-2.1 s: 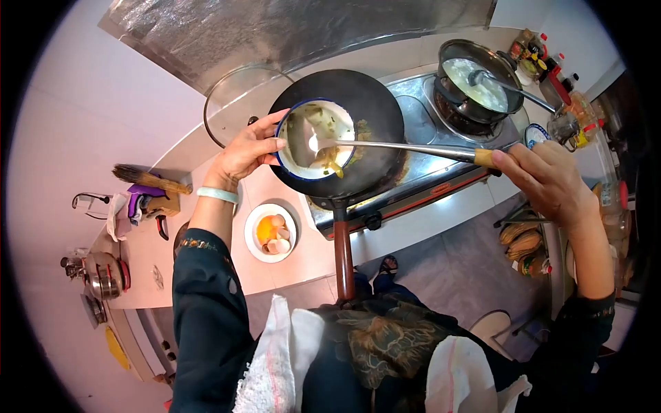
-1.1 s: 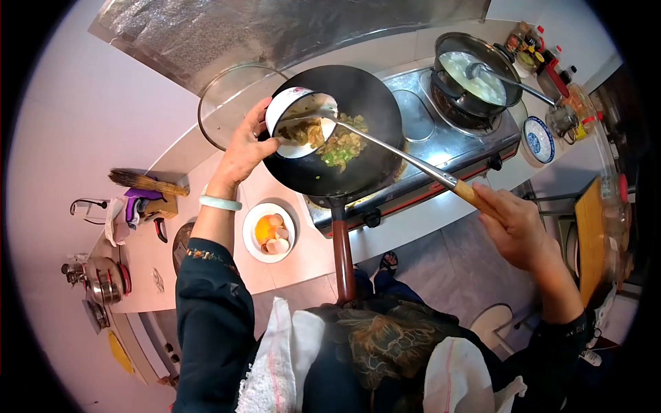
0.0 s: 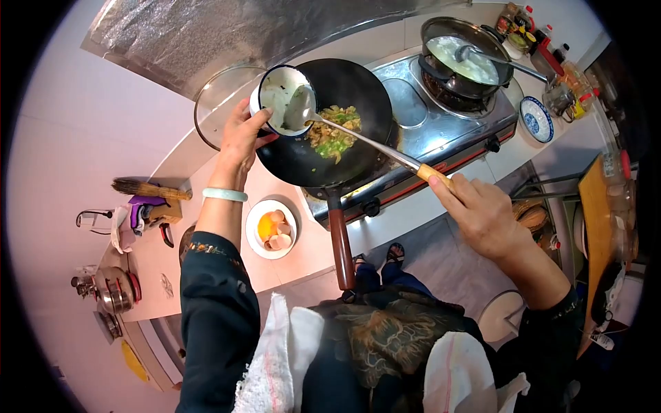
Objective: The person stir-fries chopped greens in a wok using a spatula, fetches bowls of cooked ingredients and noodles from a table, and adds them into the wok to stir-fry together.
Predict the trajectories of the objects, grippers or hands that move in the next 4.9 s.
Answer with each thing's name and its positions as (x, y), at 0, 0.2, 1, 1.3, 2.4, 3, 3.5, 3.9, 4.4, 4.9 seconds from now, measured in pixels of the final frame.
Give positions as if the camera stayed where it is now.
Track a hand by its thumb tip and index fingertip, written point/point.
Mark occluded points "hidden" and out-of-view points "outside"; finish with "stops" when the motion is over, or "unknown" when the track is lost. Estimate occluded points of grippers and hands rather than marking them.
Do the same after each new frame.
long metal spatula with wooden handle: (377, 146) (394, 139) (378, 143) (396, 149) (395, 153) (393, 143) (407, 153) (403, 135) (389, 170) (388, 156)
small white enamel bowl with blue rim: (283, 100) (280, 103) (295, 108) (287, 108) (296, 86) (301, 103) (300, 98) (297, 99) (285, 94) (295, 95)
left hand: (271, 109)/(259, 97) (271, 110)/(259, 94) (283, 121)/(271, 93) (269, 123)/(258, 93) (267, 114)/(262, 67) (275, 118)/(270, 79) (266, 120)/(268, 75) (269, 119)/(264, 78) (264, 116)/(251, 82) (270, 118)/(258, 82)
right hand: (457, 201)/(437, 176) (483, 201)/(464, 174) (468, 198)/(448, 173) (495, 206)/(481, 181) (467, 212)/(462, 189) (460, 198)/(455, 173) (489, 201)/(481, 176) (477, 197)/(472, 172) (459, 233)/(456, 210) (454, 223)/(451, 200)

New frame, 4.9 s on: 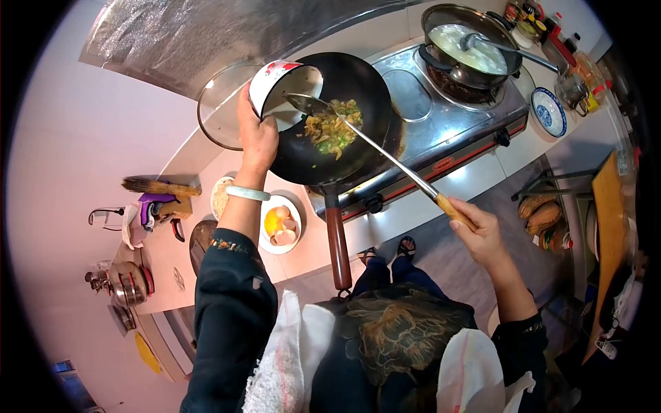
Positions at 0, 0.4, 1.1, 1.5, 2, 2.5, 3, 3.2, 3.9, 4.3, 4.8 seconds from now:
long metal spatula with wooden handle: (384, 153) (397, 157) (390, 170) (393, 151) (372, 165) (312, 125) (356, 162) (344, 151) (410, 157) (405, 157) (377, 149)
small white enamel bowl with blue rim: (286, 94) (272, 91) (263, 91) (191, 149) (247, 175) (252, 175) stops
chopped greens and meat mixture: (334, 128) (334, 128) (334, 128) (334, 128) (334, 128) (314, 116) (319, 130) (318, 129) (318, 134) (314, 136) (301, 140)
left hand: (264, 118)/(249, 83) (257, 112)/(239, 85) (261, 116)/(258, 99) (191, 163)/(201, 156) (241, 181)/(252, 183) (247, 180)/(256, 186) (285, 234)/(292, 235) (339, 250)/(347, 247) (369, 207)/(381, 209) (370, 208)/(379, 209) (352, 227)/(368, 226)
right hand: (453, 224)/(451, 199) (458, 233)/(459, 210) (448, 241)/(449, 218) (455, 227)/(454, 203) (488, 241)/(463, 199) (384, 179)/(356, 149) (434, 223)/(408, 193) (426, 201)/(397, 173) (507, 220)/(496, 195) (501, 209)/(487, 185) (480, 176)/(444, 158)

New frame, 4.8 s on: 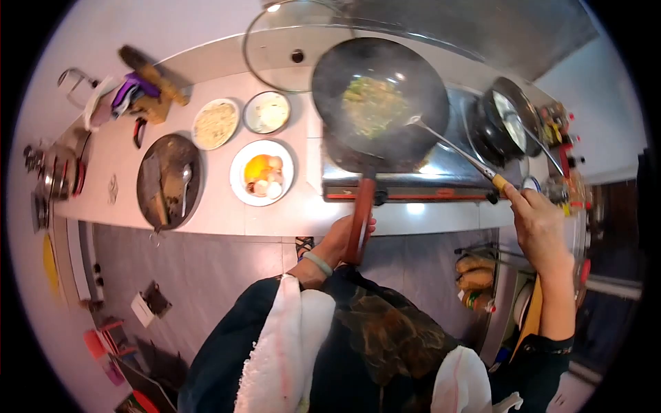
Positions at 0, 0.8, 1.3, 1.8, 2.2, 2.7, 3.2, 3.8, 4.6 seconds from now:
long metal spatula with wooden handle: (460, 153) (435, 149) (411, 110) (408, 130) (436, 142) (437, 115) (431, 95) (420, 108) (417, 88)
shallow white dish with floral pattern: (216, 124) (213, 122) (204, 121) (206, 110) (249, 87) (237, 91) (213, 105) (205, 112) (203, 123)
clump of cooked noodles: (216, 124) (213, 123) (204, 122) (207, 110) (248, 89) (237, 92) (213, 106) (205, 114) (204, 124)
chopped greens and meat mixture: (375, 105) (351, 98) (359, 94) (369, 100) (382, 105) (381, 105) (375, 103) stops
left hand: (356, 208)/(369, 214) (216, 144)/(218, 140) (207, 149)/(205, 140) (190, 147)/(194, 131) (215, 129)/(224, 114) (208, 131)/(214, 117) (191, 144)/(197, 127) (186, 151)/(192, 133) (186, 160)/(192, 142)
right hand: (523, 208)/(511, 186) (511, 229)/(500, 193) (461, 187)/(459, 160) (471, 208)/(460, 172) (490, 208)/(476, 173) (490, 168)/(475, 140) (506, 151)/(477, 116) (489, 150)/(463, 126) (498, 112)/(469, 100)

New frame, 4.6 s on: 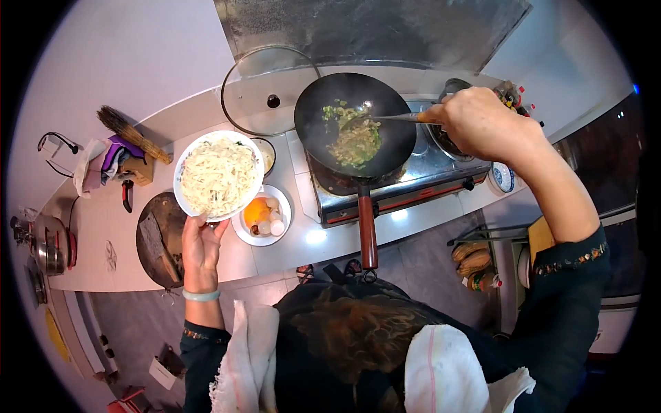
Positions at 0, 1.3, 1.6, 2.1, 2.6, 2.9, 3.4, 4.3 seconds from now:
shallow white dish with floral pattern: (219, 176) (215, 185) (217, 185) (222, 184) (227, 181) (227, 181) (229, 183) (239, 168)
clump of cooked noodles: (219, 177) (215, 187) (217, 186) (222, 185) (227, 181) (227, 182) (229, 183) (239, 168)
left hand: (202, 213)/(203, 196) (202, 222)/(200, 205) (203, 222)/(200, 205) (207, 221)/(204, 203) (211, 217)/(211, 200) (212, 218)/(210, 200) (212, 219)/(211, 201) (220, 206)/(223, 186)
right hand: (456, 121)/(434, 117) (442, 119)/(431, 116) (448, 110)/(421, 105) (448, 107)/(436, 98) (452, 118)/(440, 112) (466, 110)/(451, 101) (454, 112)/(442, 107) (457, 121)/(449, 118)

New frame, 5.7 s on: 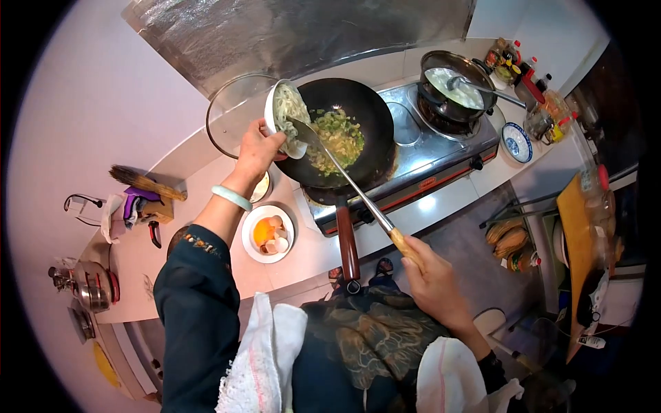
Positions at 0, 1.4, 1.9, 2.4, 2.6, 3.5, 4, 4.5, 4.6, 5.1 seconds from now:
long metal spatula with wooden handle: (353, 186) (394, 169) (364, 175) (362, 173) (373, 165) (366, 179) (359, 170) (368, 168) (365, 166) (391, 165)
clump of cooked noodles: (290, 116) (337, 143) stops
left hand: (283, 134)/(273, 122) (267, 136)/(267, 127) (255, 135)/(261, 130) (244, 118)/(252, 124) (248, 117)/(256, 126) (262, 112)/(268, 123) (262, 111)/(268, 117) (256, 116)/(262, 111) (262, 118)/(270, 110) (261, 119)/(270, 109)
right hand: (407, 261)/(409, 239) (434, 241)/(436, 220) (422, 258)/(425, 236) (423, 248)/(424, 226) (422, 242)/(424, 220) (423, 259)/(417, 241) (406, 244)/(402, 225) (417, 241)/(410, 222) (416, 237)/(409, 218) (434, 244)/(435, 223)

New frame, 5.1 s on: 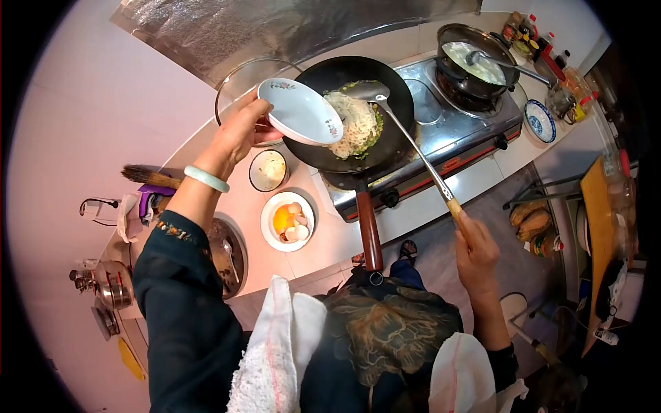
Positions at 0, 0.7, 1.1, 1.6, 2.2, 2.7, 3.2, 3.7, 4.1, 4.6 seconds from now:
long metal spatula with wooden handle: (413, 147) (407, 144) (410, 166) (394, 173) (403, 145) (384, 156) (405, 159) (402, 163) (406, 162) (390, 177)
shallow white dish with floral pattern: (299, 112) (302, 118) (286, 111) (298, 114) (271, 124) (278, 118) (258, 116) (219, 153) (223, 193) (239, 200)
clump of cooked noodles: (353, 125) (353, 125) (344, 127) (348, 126) (342, 127) (345, 129) (341, 126) (341, 124) (341, 124) (328, 125)
chopped greens and meat mixture: (372, 139) (372, 139) (372, 139) (372, 139) (372, 139) (372, 139) (372, 139) (372, 139) (372, 139) (350, 146)
left hand: (268, 105)/(277, 93) (275, 109)/(281, 100) (259, 113)/(256, 91) (277, 123)/(265, 96) (244, 130)/(243, 108) (249, 123)/(247, 102) (219, 131)/(230, 122) (190, 182)/(202, 169) (222, 217)/(221, 209) (244, 219)/(245, 212)
right hand: (460, 233)/(462, 210) (453, 221)/(452, 200) (466, 256)/(466, 232) (452, 256)/(448, 235) (468, 230)/(464, 206) (453, 242)/(448, 220) (461, 252)/(463, 228) (450, 252)/(451, 234) (451, 253)/(455, 233) (461, 275)/(462, 247)

